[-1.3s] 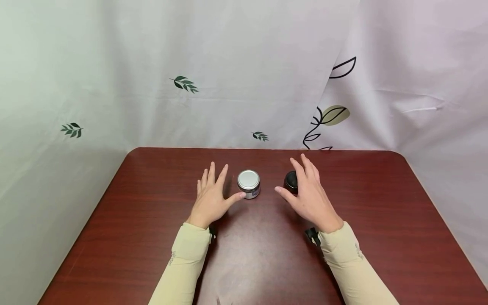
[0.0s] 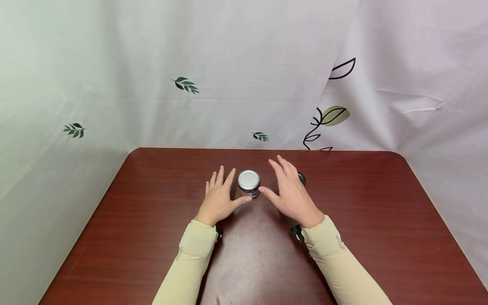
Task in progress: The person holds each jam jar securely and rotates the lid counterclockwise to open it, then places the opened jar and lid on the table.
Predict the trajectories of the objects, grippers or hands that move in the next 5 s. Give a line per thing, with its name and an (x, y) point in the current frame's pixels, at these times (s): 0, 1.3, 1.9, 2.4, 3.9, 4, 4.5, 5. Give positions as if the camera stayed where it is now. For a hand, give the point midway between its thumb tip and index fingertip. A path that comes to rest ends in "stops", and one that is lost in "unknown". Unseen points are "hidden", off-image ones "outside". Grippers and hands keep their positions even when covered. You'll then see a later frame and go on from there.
right hand: (263, 175) (247, 179) stops

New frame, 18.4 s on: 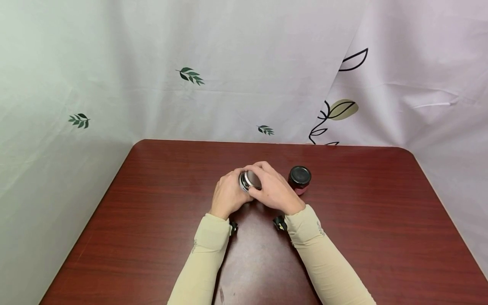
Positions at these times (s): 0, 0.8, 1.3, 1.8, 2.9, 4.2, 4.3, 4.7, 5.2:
right hand: (245, 179) (245, 177) (246, 175) (246, 173) (248, 170) stops

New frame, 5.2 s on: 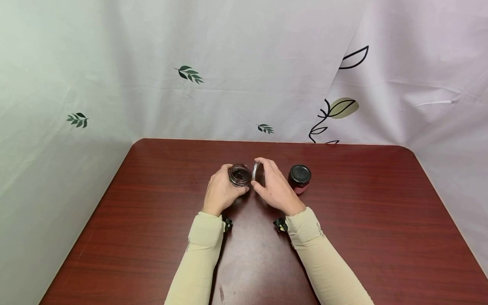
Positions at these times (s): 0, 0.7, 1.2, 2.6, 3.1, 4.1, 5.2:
silver metal jar lid: (258, 173) (259, 174) (259, 174) (259, 178) (258, 179) (257, 181) (256, 183)
right hand: (251, 171) (253, 172) (253, 173) (254, 176) (254, 178) (255, 180) (255, 183)

